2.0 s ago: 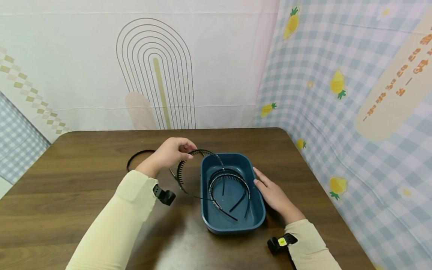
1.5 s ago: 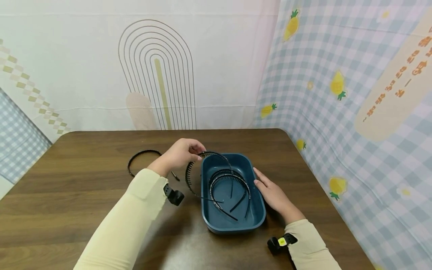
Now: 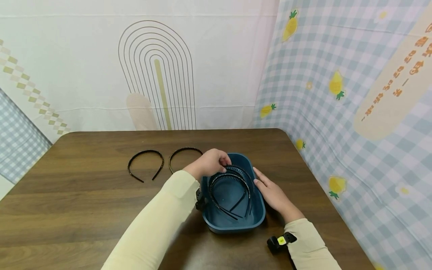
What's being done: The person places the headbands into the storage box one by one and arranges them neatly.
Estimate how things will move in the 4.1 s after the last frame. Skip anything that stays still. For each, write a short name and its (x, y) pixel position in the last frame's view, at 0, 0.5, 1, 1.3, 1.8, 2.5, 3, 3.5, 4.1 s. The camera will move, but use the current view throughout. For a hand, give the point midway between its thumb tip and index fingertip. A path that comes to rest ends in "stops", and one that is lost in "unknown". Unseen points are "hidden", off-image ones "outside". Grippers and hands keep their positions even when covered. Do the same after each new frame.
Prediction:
left hand: (229, 168) (231, 172) (230, 175) (230, 176) (231, 176) (232, 171) (224, 165) (213, 160) (199, 155)

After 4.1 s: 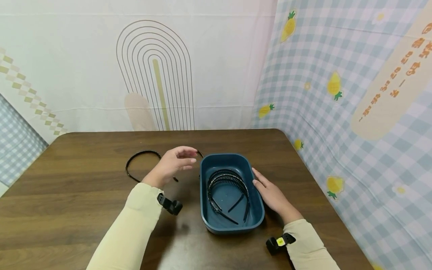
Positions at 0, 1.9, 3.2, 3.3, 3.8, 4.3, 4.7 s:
left hand: (197, 156) (149, 154) (133, 158) (133, 159) (132, 161) (131, 162) (129, 164)

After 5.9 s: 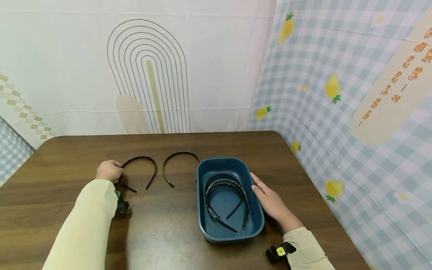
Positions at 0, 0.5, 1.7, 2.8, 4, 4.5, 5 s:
thin black headband: (138, 172) (139, 165) (164, 158) (185, 165) (221, 175) (226, 181) (227, 185)
left hand: (123, 170) (125, 164) (149, 153) (169, 159) (203, 169) (209, 173) (211, 175)

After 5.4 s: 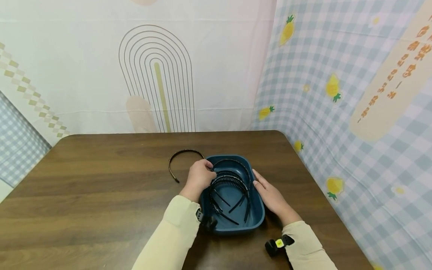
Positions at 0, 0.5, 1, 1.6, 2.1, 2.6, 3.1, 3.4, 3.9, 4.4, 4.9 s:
left hand: (215, 171) (216, 172) (217, 175) (216, 174) (213, 172) (207, 170) (197, 167) (188, 165) (174, 161) (170, 154) (170, 151)

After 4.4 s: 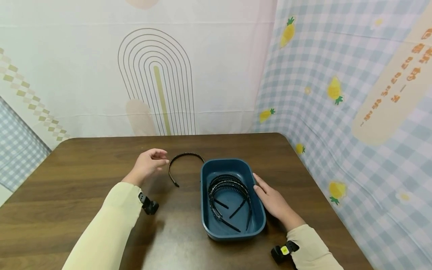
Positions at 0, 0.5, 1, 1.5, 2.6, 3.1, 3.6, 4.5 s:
black and gold headband: (187, 169) (187, 169) (187, 169) (187, 169) (188, 168) (186, 169) (182, 172) (179, 174)

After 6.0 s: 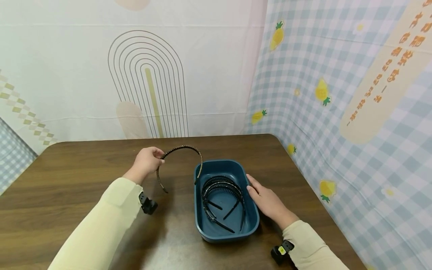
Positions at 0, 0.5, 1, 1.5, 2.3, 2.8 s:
black and gold headband: (180, 167) (191, 167) (208, 171) (218, 174) (221, 184) (223, 192)
left hand: (166, 158) (176, 158) (191, 161) (200, 166) (204, 172) (208, 177)

